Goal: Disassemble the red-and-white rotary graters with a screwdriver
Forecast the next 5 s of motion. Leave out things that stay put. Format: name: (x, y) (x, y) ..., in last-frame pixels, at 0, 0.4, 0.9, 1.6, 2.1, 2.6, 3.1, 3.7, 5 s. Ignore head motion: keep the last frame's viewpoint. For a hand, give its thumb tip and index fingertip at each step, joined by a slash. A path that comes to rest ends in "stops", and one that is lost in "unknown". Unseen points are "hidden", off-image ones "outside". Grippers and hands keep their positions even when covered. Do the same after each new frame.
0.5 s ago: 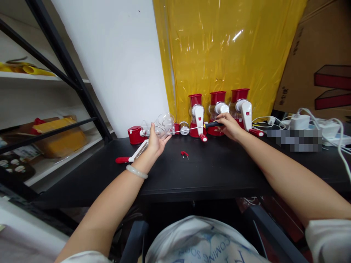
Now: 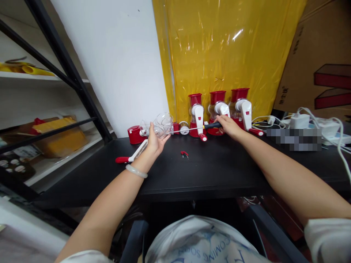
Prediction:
right hand: (215, 115)/(216, 122) (218, 119)/(220, 116) (216, 118)/(219, 118) (216, 117)/(219, 118) (216, 115)/(217, 120) unknown

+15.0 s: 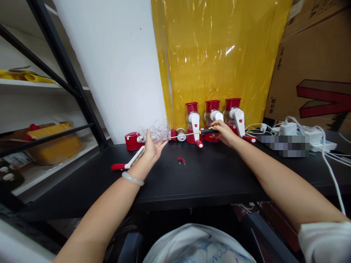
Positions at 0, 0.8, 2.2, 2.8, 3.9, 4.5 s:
right hand: (211, 128)/(213, 125) (210, 128)/(212, 126) (207, 131)/(208, 129) (204, 137)/(204, 138) (202, 137)/(205, 140) (202, 138)/(206, 140)

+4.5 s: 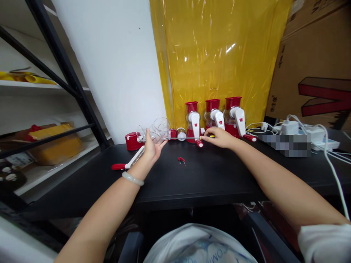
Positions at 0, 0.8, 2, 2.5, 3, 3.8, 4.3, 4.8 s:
right hand: (202, 137)/(206, 140) (201, 138)/(205, 141) (202, 137)/(207, 141) (202, 141)/(205, 140) (202, 143)/(205, 139) (208, 142)/(207, 139) stops

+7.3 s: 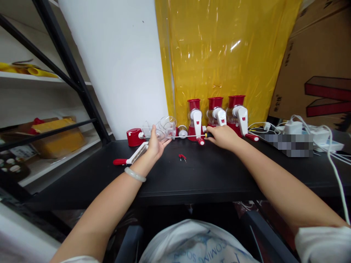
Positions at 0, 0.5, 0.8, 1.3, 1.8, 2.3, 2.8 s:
clear grater body with white-and-red crank: (160, 129) (159, 129) (159, 129) (159, 128) (157, 129) (159, 127) (163, 136)
left hand: (154, 126)/(161, 126) (153, 125)/(160, 125) (153, 125)/(160, 126) (154, 123)/(157, 124) (154, 121)/(145, 126) (150, 121)/(148, 129) (154, 126)/(154, 133)

